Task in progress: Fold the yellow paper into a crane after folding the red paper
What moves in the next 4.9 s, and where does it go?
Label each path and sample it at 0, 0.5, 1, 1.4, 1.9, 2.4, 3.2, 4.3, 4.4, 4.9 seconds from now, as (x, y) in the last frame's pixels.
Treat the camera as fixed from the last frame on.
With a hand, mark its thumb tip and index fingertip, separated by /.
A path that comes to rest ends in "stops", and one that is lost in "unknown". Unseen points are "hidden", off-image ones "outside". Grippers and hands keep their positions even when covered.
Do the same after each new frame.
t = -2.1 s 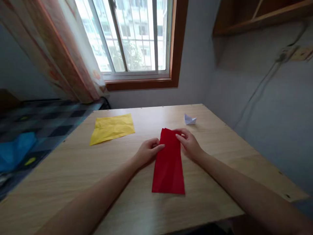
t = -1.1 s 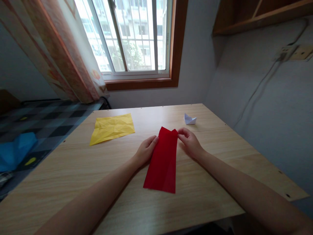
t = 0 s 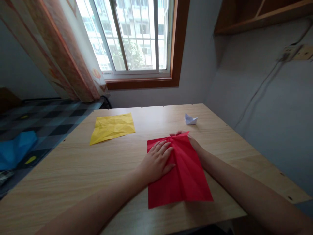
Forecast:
red paper sheet: (178, 167) (176, 169) (174, 166) stops
left hand: (175, 165)/(174, 150) (172, 165)/(172, 151) (170, 164)/(169, 148) (169, 164)/(165, 146) (169, 164)/(164, 143) stops
right hand: (177, 134)/(177, 136) (179, 133)/(178, 129) (177, 142)/(174, 125) (178, 145)/(167, 134) (177, 149)/(165, 142) (178, 150)/(166, 148) (175, 154)/(164, 149) stops

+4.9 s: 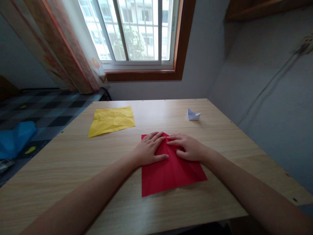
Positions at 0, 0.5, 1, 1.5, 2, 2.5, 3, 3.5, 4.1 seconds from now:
red paper sheet: (172, 163) (172, 163) (171, 162) (171, 162) (167, 158) (168, 158) (168, 158) (168, 157) (165, 156)
left hand: (168, 157)/(166, 138) (169, 158)/(167, 138) (168, 150)/(167, 140) (168, 151)/(166, 137) (165, 147)/(164, 134) (165, 147)/(164, 133) (165, 147)/(164, 134) (165, 148)/(164, 134) (153, 139)/(148, 128)
right hand: (177, 151)/(165, 146) (177, 151)/(165, 146) (177, 150)/(166, 146) (176, 147)/(167, 145) (179, 143)/(174, 145) (181, 149)/(180, 151) (180, 147)/(178, 147) (171, 147)/(164, 141) (171, 147)/(164, 142)

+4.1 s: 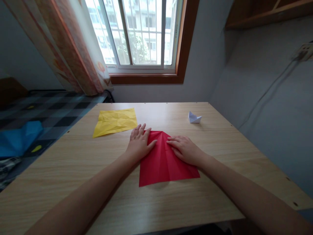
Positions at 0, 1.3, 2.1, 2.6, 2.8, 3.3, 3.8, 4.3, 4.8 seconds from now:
left hand: (155, 140)/(150, 129) (156, 145)/(165, 137) (160, 145)/(168, 140) (161, 145)/(168, 142) (162, 146)/(169, 143) (162, 146)/(168, 143) (162, 146)/(169, 143) (165, 150)/(166, 144) (160, 141)/(163, 142)

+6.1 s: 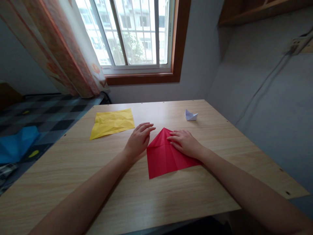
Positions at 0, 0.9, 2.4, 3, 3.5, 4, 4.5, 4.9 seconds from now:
red paper sheet: (169, 153) (168, 158) stops
left hand: (148, 134)/(157, 130) (163, 147)/(165, 138) (163, 148)/(166, 140) (163, 148)/(165, 141) (162, 147)/(163, 142) (162, 147)/(163, 141) (163, 147)/(166, 140) (162, 147)/(166, 138)
right hand: (172, 143)/(167, 140) (170, 145)/(165, 143) (169, 144)/(170, 140) (166, 149)/(168, 142) (166, 149)/(167, 144) (168, 148)/(167, 146) (173, 149)/(167, 146) (173, 149)/(167, 146)

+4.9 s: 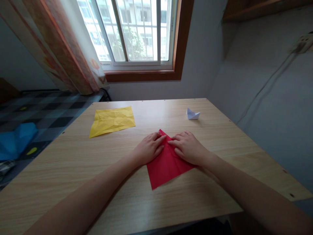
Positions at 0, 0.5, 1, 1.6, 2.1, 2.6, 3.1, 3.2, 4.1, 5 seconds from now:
left hand: (163, 146)/(168, 137) (164, 146)/(167, 138) (163, 147)/(167, 139) (165, 146)/(164, 138) (165, 146)/(163, 137) (166, 146)/(165, 137) (166, 147)/(166, 138) (166, 146)/(165, 138) (169, 150)/(165, 137) (170, 152)/(166, 137)
right hand: (174, 148)/(168, 145) (173, 147)/(169, 145) (173, 148)/(168, 145) (174, 147)/(167, 145) (174, 146)/(166, 145) (175, 145)/(166, 143) (174, 140)/(167, 135) (174, 140)/(166, 136) (173, 141)/(167, 137) (172, 144)/(167, 140)

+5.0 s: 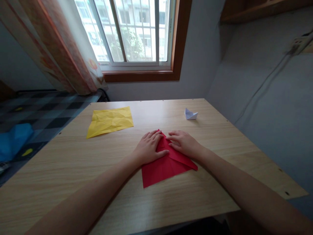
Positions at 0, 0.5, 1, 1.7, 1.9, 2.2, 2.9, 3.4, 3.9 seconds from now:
red paper sheet: (166, 159) (166, 159) (166, 159) (166, 159) (166, 159) (166, 159) (167, 157) (171, 142) (174, 132)
left hand: (168, 152)/(165, 138) (168, 153)/(164, 138) (168, 152)/(163, 138) (168, 152)/(164, 138) (168, 152)/(163, 138) (168, 152)/(163, 137) (165, 144)/(164, 138) (156, 140)/(160, 136) (159, 141)/(158, 140)

